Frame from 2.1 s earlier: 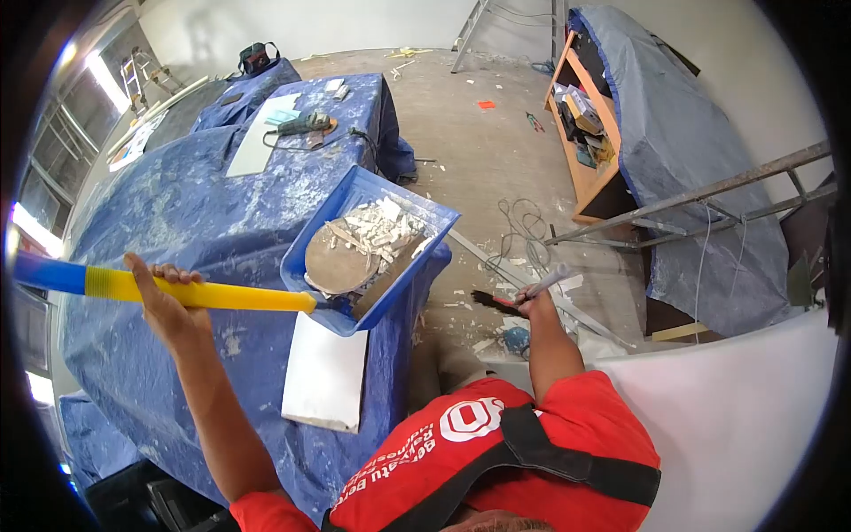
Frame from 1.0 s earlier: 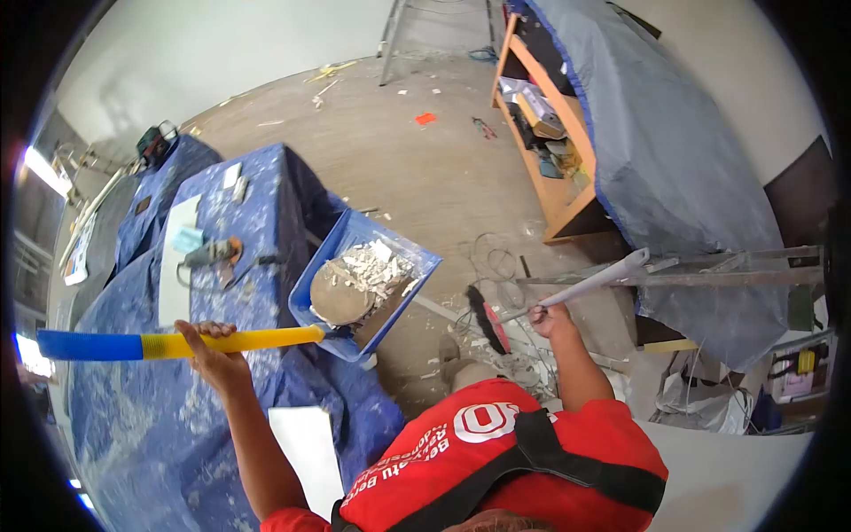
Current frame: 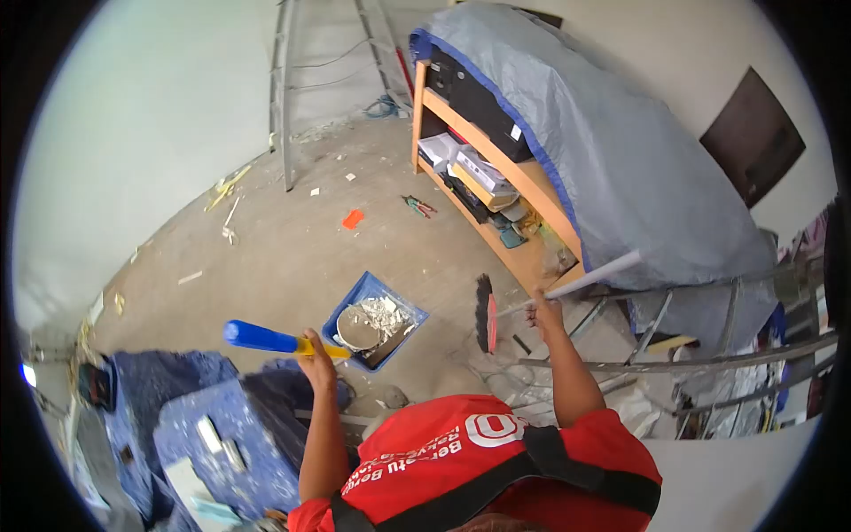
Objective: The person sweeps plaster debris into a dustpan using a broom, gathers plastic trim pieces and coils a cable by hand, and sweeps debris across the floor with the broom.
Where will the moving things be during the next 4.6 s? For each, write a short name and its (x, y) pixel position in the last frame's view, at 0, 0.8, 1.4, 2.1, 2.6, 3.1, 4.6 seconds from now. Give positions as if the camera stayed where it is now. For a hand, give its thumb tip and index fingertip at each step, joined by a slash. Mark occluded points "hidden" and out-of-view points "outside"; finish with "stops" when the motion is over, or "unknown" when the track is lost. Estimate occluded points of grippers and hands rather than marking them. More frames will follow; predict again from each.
blue dustpan with yellow handle: (368, 325) (395, 261) (405, 270) (406, 277) stops
red broom with grey handle: (512, 309) (487, 269) (482, 268) (474, 270) stops
left hand: (307, 333)/(316, 340) (373, 232)/(368, 237) (377, 245)/(366, 251) (408, 288)/(397, 289) (454, 368)/(462, 354) (455, 337)/(463, 325) (534, 391)/(531, 388)
right hand: (537, 287)/(532, 292) (513, 219)/(514, 228) (518, 219)/(528, 227) (467, 437)/(464, 443) (496, 420)/(489, 426) (506, 372)/(505, 388) (499, 424)/(498, 430)

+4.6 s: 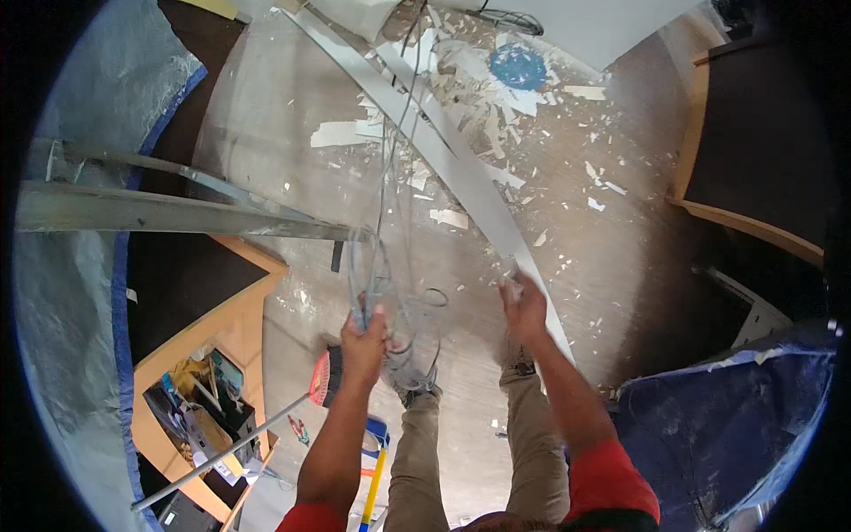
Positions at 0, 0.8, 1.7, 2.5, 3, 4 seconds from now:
grey coiled cable: (386, 306) (380, 288) (349, 168) (363, 90) (353, 140) (327, 95)
bunch of white plastic trim strips: (459, 173) (423, 170) hidden hidden hidden hidden
left hand: (382, 308)/(382, 303) (354, 351)/(347, 316) (351, 312)/(211, 177) (260, 20)/(253, 12) (231, 55)/(218, 47) unknown
right hand: (498, 292)/(513, 276) (483, 287)/(500, 251) outside unknown

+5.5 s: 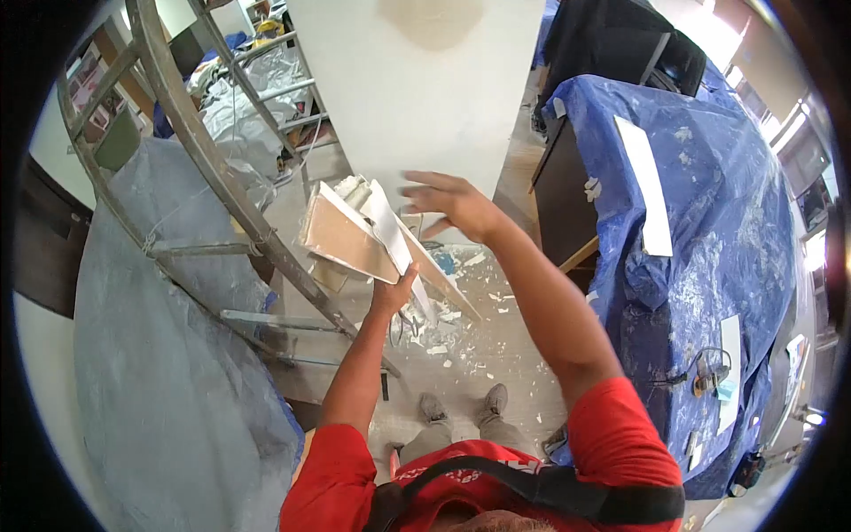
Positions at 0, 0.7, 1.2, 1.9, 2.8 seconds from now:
grey coiled cable: (399, 319) (388, 341) (376, 308) (397, 308) (430, 292)
bunch of white plastic trim strips: (383, 253) (374, 282) (558, 246) (615, 364) (557, 423)
left hand: (415, 267)/(406, 257) (413, 319)/(401, 281) (373, 281)/(363, 261) (390, 271)/(381, 252) (427, 258)/(412, 241)
right hand: (413, 216)/(411, 184) (405, 303)/(412, 276) (506, 287)/(510, 280) (629, 359)/(630, 356) (582, 436)/(574, 431)

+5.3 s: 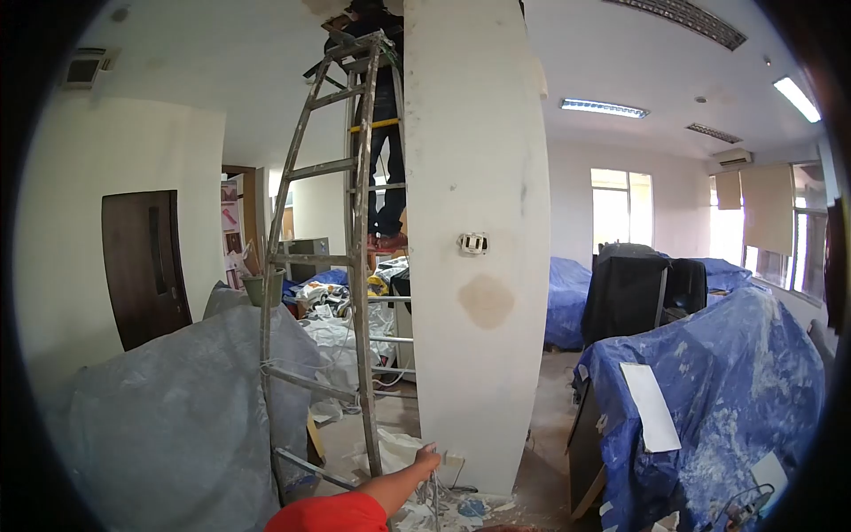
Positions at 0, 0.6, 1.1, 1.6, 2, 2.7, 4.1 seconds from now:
grey coiled cable: hidden hidden (431, 493) (441, 471) (458, 484) (465, 489) (495, 510)

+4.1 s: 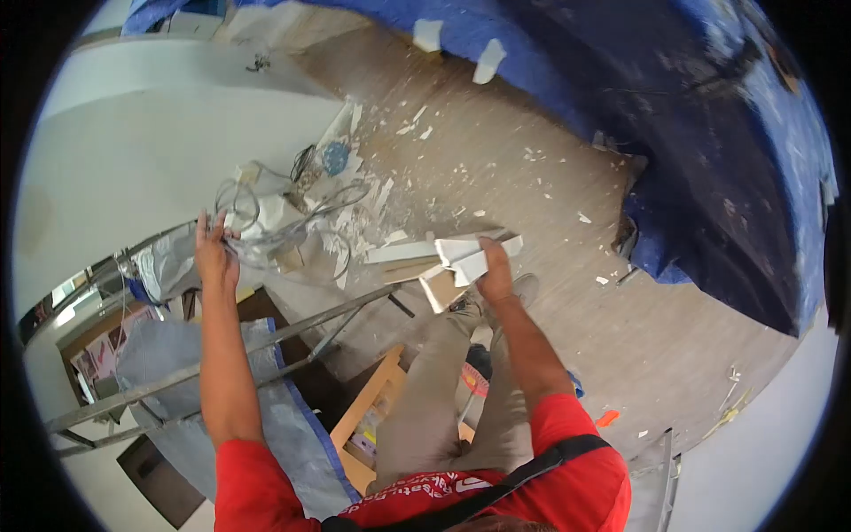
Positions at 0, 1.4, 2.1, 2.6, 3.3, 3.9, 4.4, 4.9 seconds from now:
grey coiled cable: (273, 229) (322, 240) (299, 239) (231, 252) (231, 282) (214, 266) (252, 286) (239, 290)
bunch of white plastic trim strips: (452, 259) (482, 264) (499, 236) (496, 215) (501, 248) (432, 252) (419, 254) (418, 245)
left hand: (221, 224)/(205, 211) (301, 255)/(283, 248) (281, 261)/(262, 259) (185, 274)/(170, 277) (191, 293)/(175, 300) (202, 278)/(181, 284) (246, 287)/(225, 288) (219, 298)/(202, 302)
right hand: (478, 264)/(483, 237) (502, 272)/(487, 242) (528, 288)/(537, 250) (517, 269)/(530, 223) (526, 298)/(532, 247) (441, 277)/(425, 237) (417, 266)/(394, 243) (454, 282)/(461, 262)

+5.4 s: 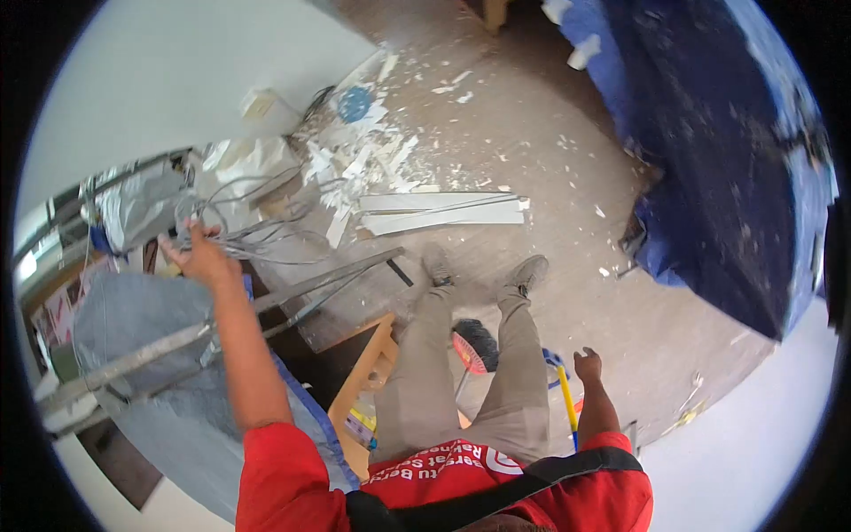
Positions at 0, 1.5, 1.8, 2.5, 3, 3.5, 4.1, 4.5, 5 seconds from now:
red broom with grey handle: (469, 356) (518, 383) (543, 261) (427, 39) (395, 24) (499, 167) (455, 60) (533, 177) (540, 136)
grey coiled cable: (246, 223) (183, 176) (143, 184) (163, 213) (207, 258) (218, 212) (232, 237) (230, 230) (174, 220)
left hand: (197, 222)/(165, 231) (108, 187)/(116, 175) (86, 196)/(79, 189) (111, 237)/(107, 235) (164, 263)/(155, 261) (168, 229)/(161, 228) (183, 240)/(171, 239) (197, 243)/(186, 240) (143, 239)/(133, 238)
right hand: (574, 354)/(583, 349) (465, 473)/(473, 472) (535, 426)/(532, 428) (469, 154)/(474, 138) (407, 93)/(411, 78) (542, 319)/(552, 297) (496, 162)/(499, 146) (558, 355)/(566, 340) (560, 289)/(569, 274)

